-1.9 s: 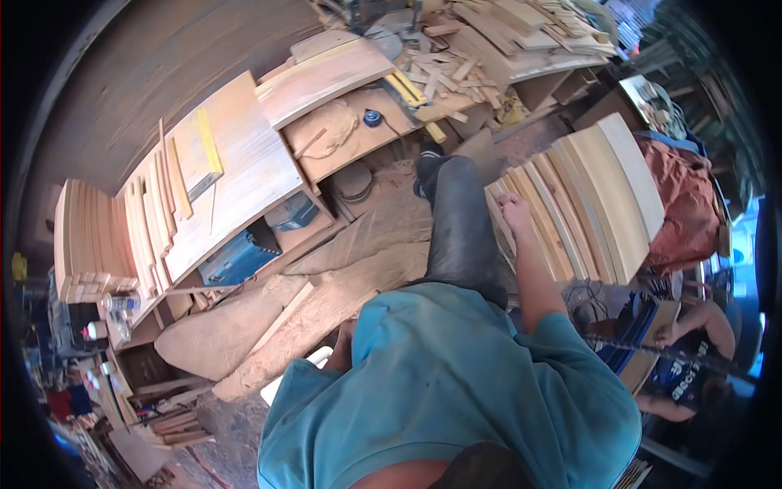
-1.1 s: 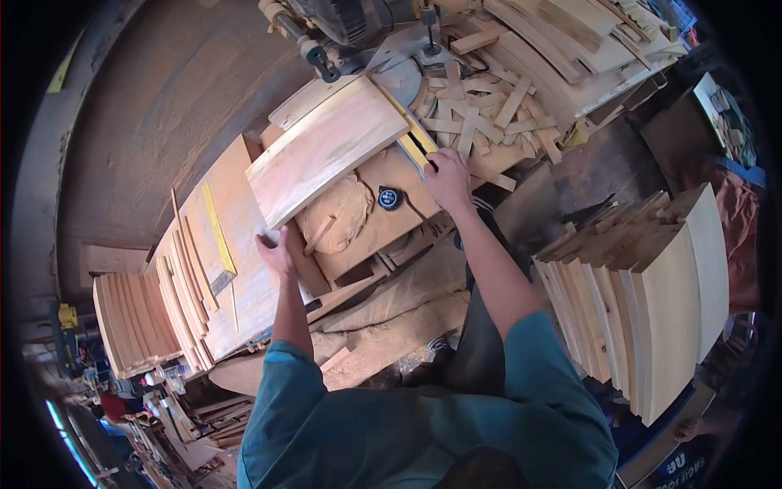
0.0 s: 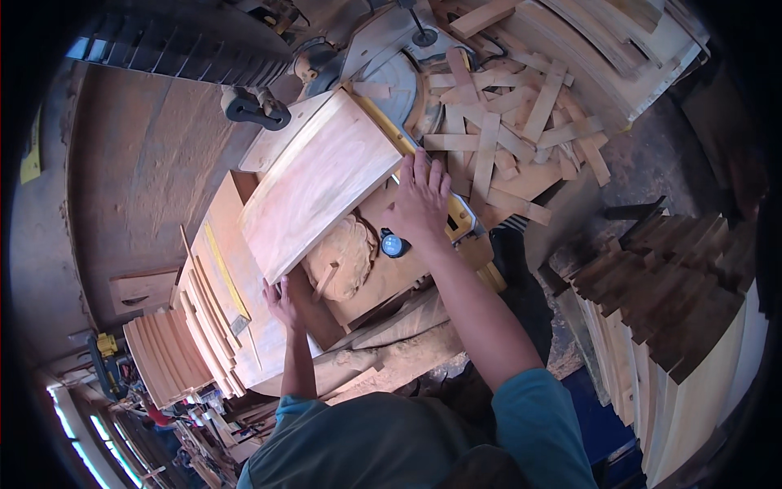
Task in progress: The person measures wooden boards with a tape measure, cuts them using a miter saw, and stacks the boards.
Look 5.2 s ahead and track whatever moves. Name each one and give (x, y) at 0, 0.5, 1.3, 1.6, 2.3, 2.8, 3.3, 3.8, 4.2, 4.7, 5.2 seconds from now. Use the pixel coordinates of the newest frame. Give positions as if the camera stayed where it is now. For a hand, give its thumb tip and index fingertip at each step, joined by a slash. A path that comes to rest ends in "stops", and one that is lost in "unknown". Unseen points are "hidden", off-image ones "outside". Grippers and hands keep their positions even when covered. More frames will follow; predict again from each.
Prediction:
wide pinkish wooden board: (320, 181) (318, 183) (320, 184) (318, 183) (327, 179) (331, 181) (328, 178) (330, 176) (331, 177) (333, 177) (340, 175)
Lotus miter saw: (202, 49) (202, 49) (202, 49) (202, 49) (202, 49) outside (388, 34) (455, 94) (472, 109) stops
left hand: (285, 282)/(286, 282) (281, 281)/(275, 274) (282, 280)/(279, 276) (283, 279)/(284, 280) (357, 215)/(321, 172) (358, 217)/(323, 167) (353, 213)/(318, 161) (353, 208)/(317, 159) (350, 209)/(318, 159) (353, 206)/(318, 159) (334, 171)/(315, 158)

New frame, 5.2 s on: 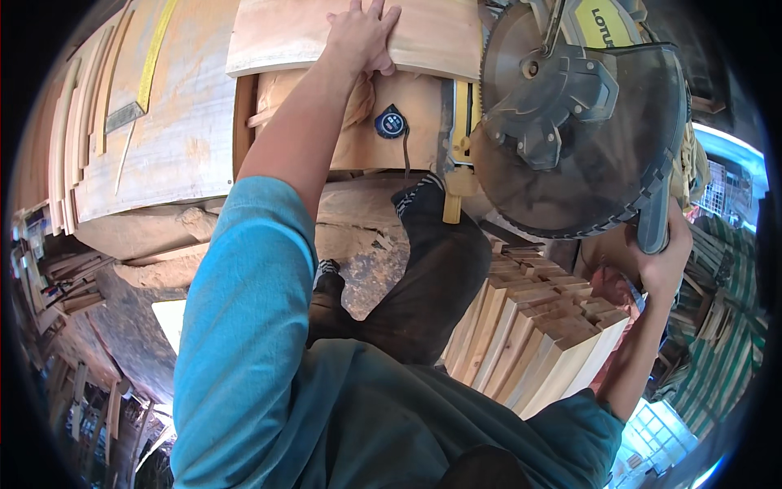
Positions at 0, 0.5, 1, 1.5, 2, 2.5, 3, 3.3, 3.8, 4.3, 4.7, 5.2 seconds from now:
Lotus miter saw: (574, 122) (576, 123) (575, 122) (568, 119) (570, 111) (569, 111) (563, 105) (559, 104) (575, 107) (586, 110) (594, 118) (576, 123)
left hand: (388, 28)/(382, 4) (392, 34)/outside (390, 45)/outside (356, 53)/(336, 60) (369, 38)/(380, 39) (369, 38)/(380, 39) (395, 53)/(389, 72) (379, 73)/(388, 16) (378, 71)/(388, 8) (372, 68)/(386, 5) stops
right hand: (638, 231)/(651, 198) (638, 233)/(653, 198) (637, 231)/(652, 202) (631, 228)/(649, 200) (632, 224)/(651, 194) (633, 225)/(651, 192) (627, 222)/(651, 185) (628, 223)/(650, 193) (652, 230)/(667, 191) (683, 231)/(689, 193) (687, 230)/(695, 198) (650, 232)/(661, 216)

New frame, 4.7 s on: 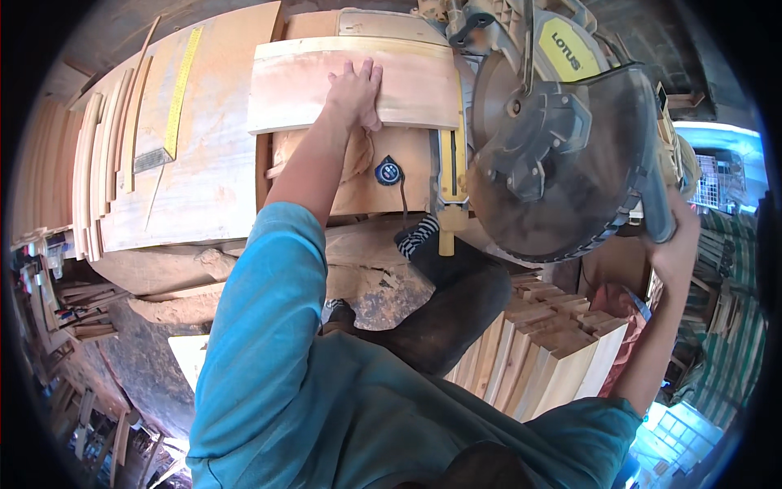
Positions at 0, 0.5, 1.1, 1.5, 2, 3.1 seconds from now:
Lotus miter saw: (560, 147) (545, 154) (532, 152) (528, 154) (521, 145) (519, 108)
right hand: (651, 228)/(654, 197) (615, 237)/(623, 221) (586, 237)/(599, 224) (573, 238)/(587, 220) (559, 239)/(572, 221) (561, 188)/(574, 174)

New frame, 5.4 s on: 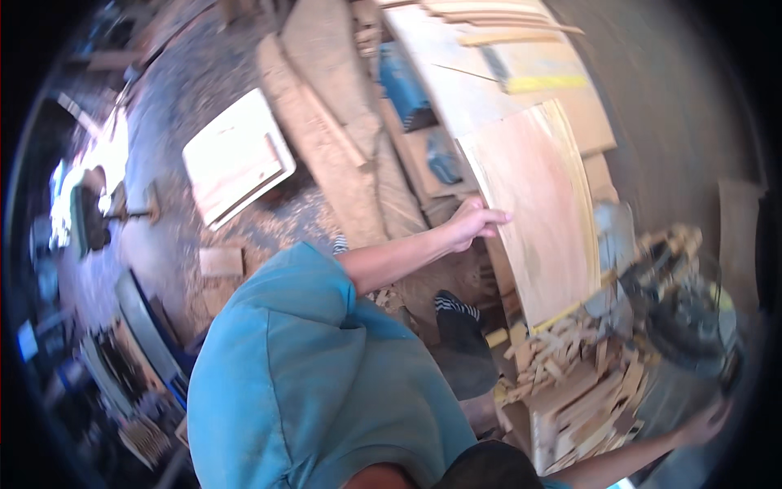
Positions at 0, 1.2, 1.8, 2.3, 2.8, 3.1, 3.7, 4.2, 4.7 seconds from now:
wide pinkish wooden board: (535, 210) (231, 166) stops
Lotus miter saw: (678, 315) (685, 342) stops
left hand: (506, 216)/(506, 209) (284, 245)/(289, 255) (365, 215)/(367, 206) (512, 175)/(524, 158) (507, 173)/(526, 162) (510, 172)/(525, 162) (510, 177)/(524, 167) (498, 179)/(513, 171) (494, 185)/(509, 177)
right hand: (715, 398)/(722, 395) (436, 294)/(437, 289) (428, 362)/(459, 385) (431, 354)/(452, 383) (423, 341)/(444, 374) (408, 342)/(426, 378) (411, 353)/(432, 385) (451, 336)/(481, 360) (514, 264)/(528, 273)

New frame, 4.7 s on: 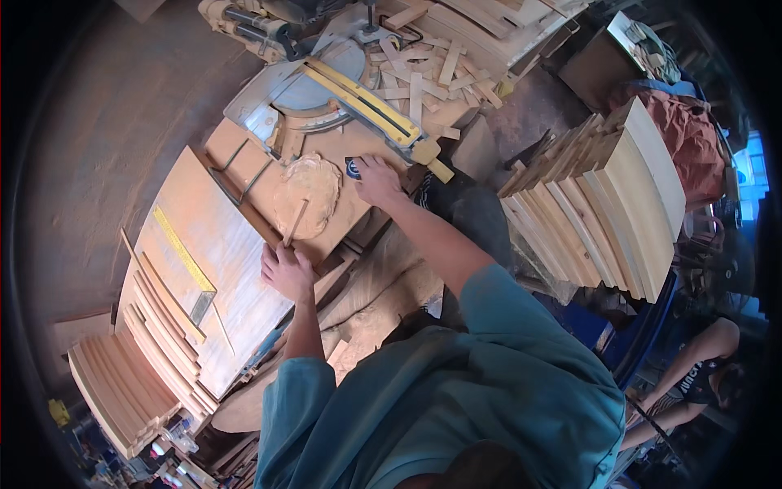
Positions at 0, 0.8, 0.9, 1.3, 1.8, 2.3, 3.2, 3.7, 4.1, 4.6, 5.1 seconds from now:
blue and black tape measure: (354, 167) (458, 322) (473, 329) (500, 333) (478, 453) outside (501, 398) (504, 395) (506, 392) (509, 388) (502, 369)
left hand: (295, 253)/(280, 244) (364, 260)/(362, 253) (424, 281)/(426, 278) (459, 280)/(458, 277) (299, 212)/(270, 201) (276, 226)/(250, 220) (295, 244)/(273, 234) (369, 337)/(369, 323) (418, 242)/(423, 225) (296, 249)/(279, 237) (501, 309)/(509, 289)
right hand: (357, 185)/(357, 163) (451, 315)/(438, 309) (464, 319)/(457, 305) (500, 353)/(510, 324) (471, 447)/(469, 437) (448, 423)/(448, 415) (502, 388)/(498, 384) (493, 377)/(490, 381) (503, 374)/(499, 375) (508, 377)/(505, 379) (502, 360)/(497, 354)

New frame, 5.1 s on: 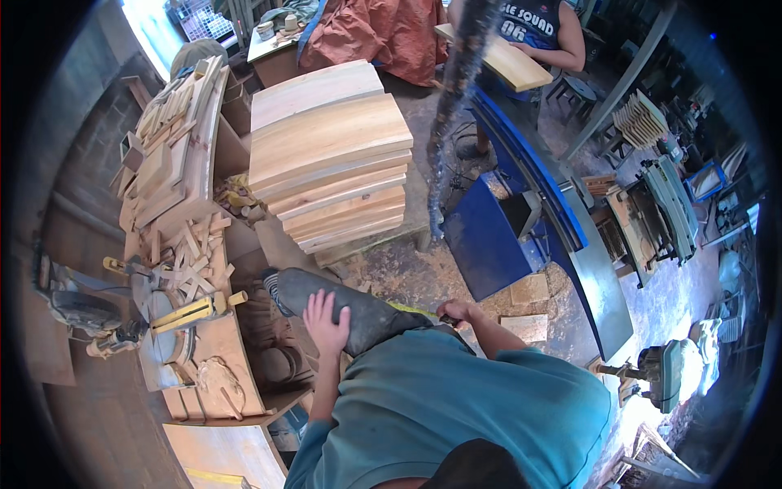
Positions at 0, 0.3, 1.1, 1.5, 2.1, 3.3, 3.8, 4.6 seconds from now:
blue and black tape measure: (450, 319) (471, 339) (494, 334) (514, 343) (507, 340) (361, 289) (287, 367) (227, 347)
right hand: (441, 315)/(437, 315) (460, 331)/(462, 333) (481, 328)/(480, 333) (503, 337)/(502, 342) (498, 336)/(497, 341) (356, 289)/(349, 289) (276, 369)/(269, 359) (339, 194)/(335, 184)

